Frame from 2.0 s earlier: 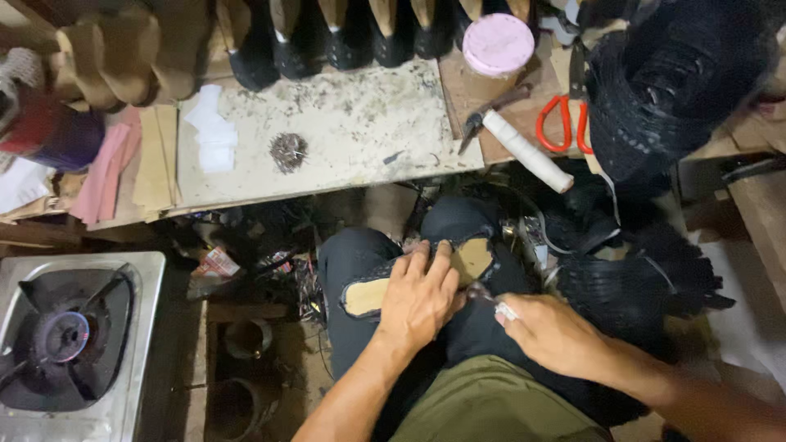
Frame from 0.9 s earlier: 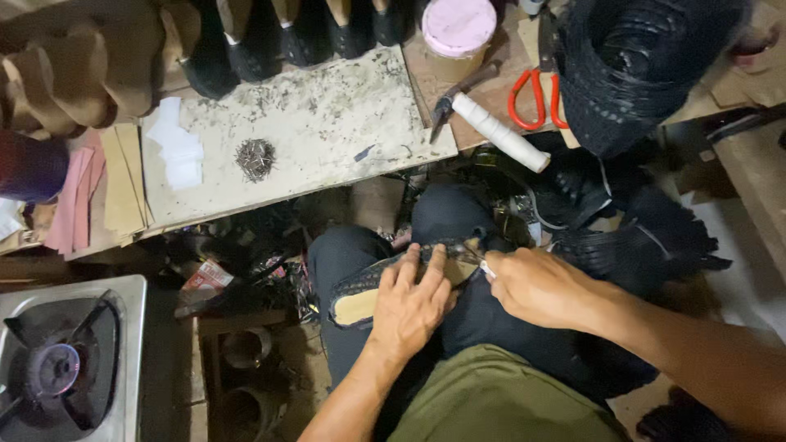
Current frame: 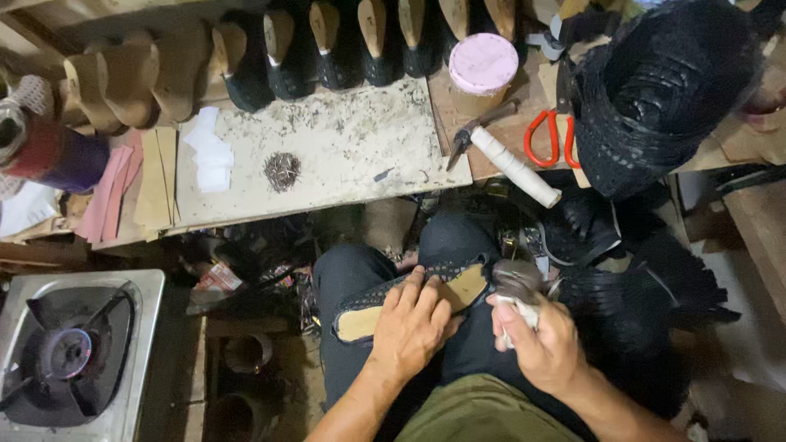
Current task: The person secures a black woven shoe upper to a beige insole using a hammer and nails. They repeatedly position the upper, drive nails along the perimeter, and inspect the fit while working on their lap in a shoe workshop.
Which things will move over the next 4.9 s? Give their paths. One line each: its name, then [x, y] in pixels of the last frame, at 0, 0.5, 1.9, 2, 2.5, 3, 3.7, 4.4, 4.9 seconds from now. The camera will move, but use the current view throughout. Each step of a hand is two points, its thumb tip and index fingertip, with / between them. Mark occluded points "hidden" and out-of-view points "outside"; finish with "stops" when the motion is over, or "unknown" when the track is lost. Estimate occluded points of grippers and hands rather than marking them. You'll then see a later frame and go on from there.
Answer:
black woven shoe on wooden last: [413, 303] [411, 312] [407, 313] [406, 314] [403, 304] [408, 294] [408, 286] stops
metal pincers with white-wrapped handles: [516, 301] [481, 310] [447, 376] [444, 378] [430, 360] [444, 347] [442, 341] [429, 331] [437, 333]
left hand: [455, 319]/[440, 300] [461, 329]/[449, 306] [390, 385]/[379, 368] [387, 383]/[375, 365] [382, 370]/[376, 335] [390, 355]/[384, 322] [380, 335]/[377, 308] [379, 331]/[371, 295] [375, 336]/[365, 292]
right hand: [497, 294]/[486, 294] [480, 322]/[492, 340] [448, 406]/[424, 366] [437, 399]/[425, 364] [438, 381]/[427, 348] [447, 368]/[439, 356] [446, 355]/[452, 345] [406, 344]/[419, 333] [419, 346]/[416, 333]

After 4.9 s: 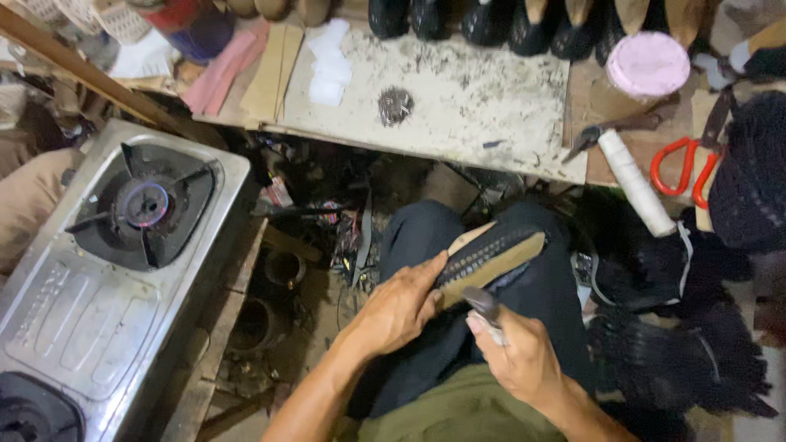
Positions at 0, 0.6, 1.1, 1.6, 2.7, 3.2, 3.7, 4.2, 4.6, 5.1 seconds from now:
black woven shoe on wooden last: [479, 263] [508, 333] [464, 290] [441, 280] [476, 361] [487, 311] [493, 320] [499, 326] [496, 321] [487, 313]
metal pincers with white-wrapped handles: [486, 317] [571, 284] [529, 376] [577, 368] [544, 400] [536, 398] stops
left hand: [434, 296]/[438, 252] [426, 346]/[450, 306] [427, 270]/[437, 260] [393, 251]/[416, 244] [453, 323]/[456, 358] [482, 324]/[466, 248] [500, 348]/[481, 246] [498, 354]/[499, 254] [500, 344]/[498, 263] [498, 307]/[490, 238]
right hand: [473, 321]/[472, 308] [575, 305]/[556, 300] [502, 372]/[530, 340] [549, 362]/[568, 341] [526, 398]/[524, 368] [485, 323]/[505, 262] [513, 333]/[509, 271] [511, 350]/[503, 283] [509, 339]/[499, 289] [510, 328]/[515, 268]

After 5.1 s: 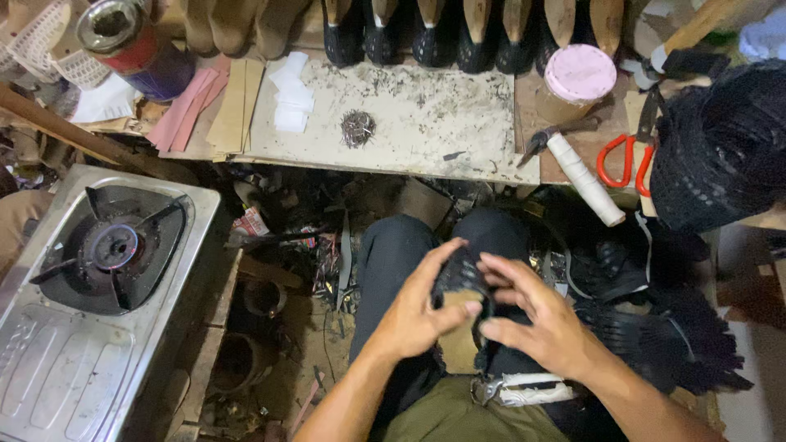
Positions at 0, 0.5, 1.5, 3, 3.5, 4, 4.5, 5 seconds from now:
black woven shoe on wooden last: [462, 313] [453, 318] [468, 323] [451, 324] [488, 328] [480, 328] [495, 334] [485, 331]
metal pincers with white-wrapped handles: [518, 389] [511, 407] [537, 362] [530, 343] [526, 293] [524, 294] [549, 299] [534, 306]
left hand: [472, 307]/[457, 241] [452, 280]/[426, 232] [473, 314]/[445, 243] [441, 294]/[409, 245] [499, 299]/[480, 250] [498, 291]/[497, 250] [521, 291]/[503, 245] [506, 275]/[499, 242]
right hand: [485, 325]/[484, 267] [526, 432]/[513, 388] [542, 370]/[531, 377] [515, 353]/[508, 331] [545, 312]/[515, 273] [543, 316]/[518, 269] [565, 320]/[545, 280] [532, 318]/[531, 282]

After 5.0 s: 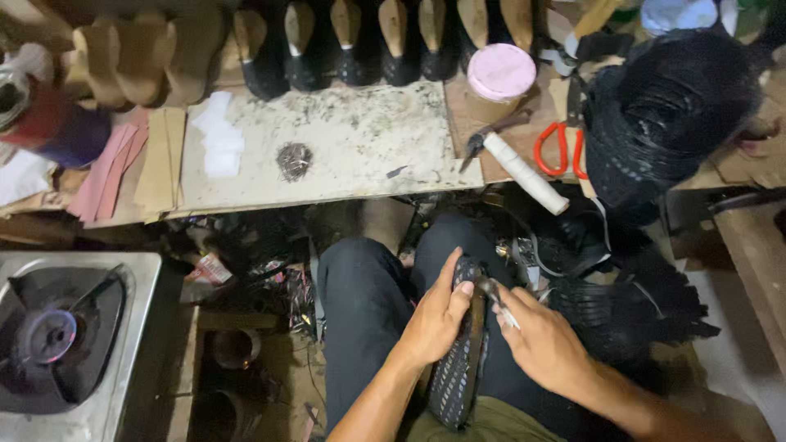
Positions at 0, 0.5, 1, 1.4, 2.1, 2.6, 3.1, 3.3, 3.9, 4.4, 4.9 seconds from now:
black woven shoe on wooden last: [458, 344] [460, 344] [462, 344] [468, 346] [478, 354] [466, 360] [453, 366] [444, 368] [437, 342] [438, 334] [433, 336]
metal pincers with white-wrapped handles: [501, 307] [489, 309] [486, 310] [490, 316] [502, 346] [483, 361] [454, 379] [452, 384] [488, 399] stops
hammer with white-wrapped handle: [516, 166] [516, 166] [516, 166] [516, 166] [516, 166] [516, 166] [516, 166] [516, 166] [508, 157] [593, 261] [456, 293]
left hand: [467, 284]/[457, 250] [465, 281]/[464, 253] [470, 277]/[471, 253] [469, 288]/[467, 260] [474, 328]/[473, 281] [461, 335]/[465, 292] [436, 350]/[444, 302] [417, 355]/[427, 314] [406, 266]/[424, 259] [383, 252]/[429, 253] [375, 251]/[426, 247]
right hand: [501, 319]/[495, 283] [494, 324]/[496, 276] [499, 330]/[498, 278] [501, 337]/[493, 301] [530, 364]/[521, 358] [497, 369]/[500, 366] [481, 398]/[478, 370] [476, 401]/[464, 362] [510, 197]/[520, 164] [536, 278]/[525, 264] [456, 322]/[452, 294]

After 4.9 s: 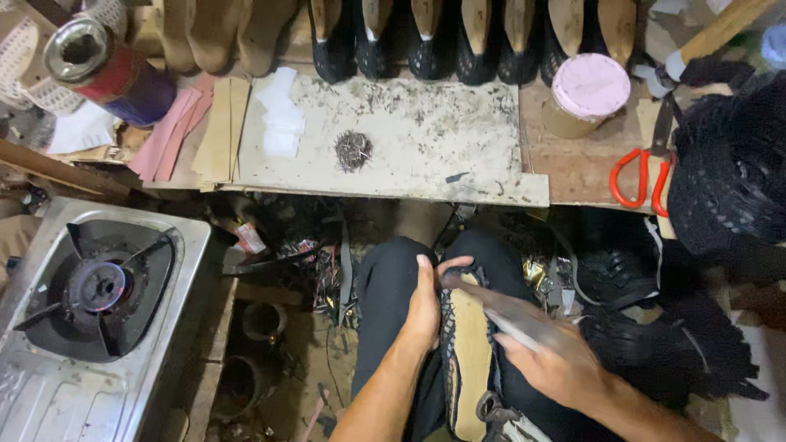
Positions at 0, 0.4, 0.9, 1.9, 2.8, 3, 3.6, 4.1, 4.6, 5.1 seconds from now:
black woven shoe on wooden last: [468, 351] [468, 354] [469, 352] [474, 364] [538, 406] [522, 393] [453, 357] [446, 348] [470, 363] [456, 356]
metal pincers with white-wrapped handles: [508, 421] [508, 421] [508, 421] [574, 402] [605, 408] [589, 402] [501, 337] [469, 354] [516, 366] [484, 367]
hammer with white-wrapped handle: [506, 317] [506, 298] [548, 279] [601, 204] stops
left hand: [421, 255]/[472, 258] [422, 256]/[471, 256] [429, 253]/[467, 250] [475, 338]/[468, 301] [549, 416]/[545, 360] [539, 400]/[531, 351] [449, 366]/[449, 306] [430, 349]/[445, 303] [481, 387]/[469, 325] [444, 364]/[444, 312]
right hand: [501, 347]/[499, 316] [503, 328]/[516, 310] [545, 309]/[560, 278] [582, 376]/[541, 344] outside/[633, 441] [601, 430]/[572, 386] [530, 369]/[496, 322] [492, 380]/[475, 330] [573, 405]/[517, 350] [490, 392]/[478, 339]

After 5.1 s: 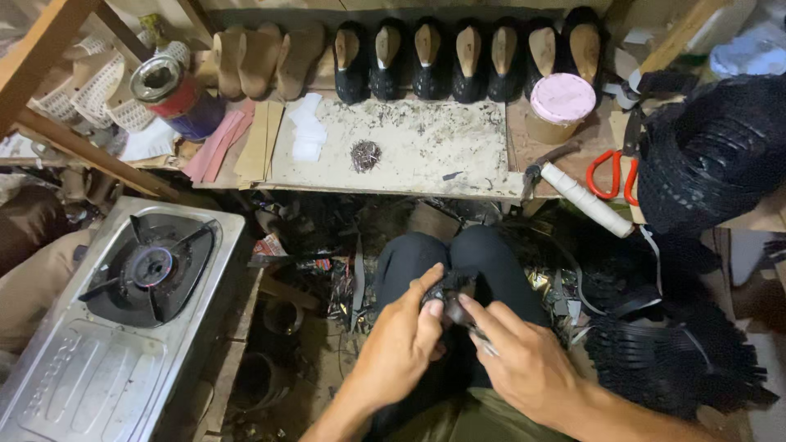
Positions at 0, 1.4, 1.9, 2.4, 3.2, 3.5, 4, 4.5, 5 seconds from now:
metal pincers with white-wrapped handles: [475, 331] [479, 343] [488, 373] [488, 345] [479, 384] [477, 358] [461, 360] [440, 346] [488, 363]
left hand: [433, 308]/[436, 272] [443, 330]/[442, 286] [437, 339]/[433, 297] [443, 338]/[436, 290] [430, 356]/[429, 314] [430, 355]/[428, 308] [428, 338]/[429, 304] [403, 340]/[406, 306] [395, 331]/[398, 297]
right hand: [478, 348]/[467, 300] [482, 356]/[472, 306] [483, 387]/[467, 389] [482, 360]/[460, 335] [483, 398]/[469, 403] [481, 380]/[461, 369] [470, 376]/[475, 372] [436, 362]/[442, 355] [464, 370]/[457, 367]

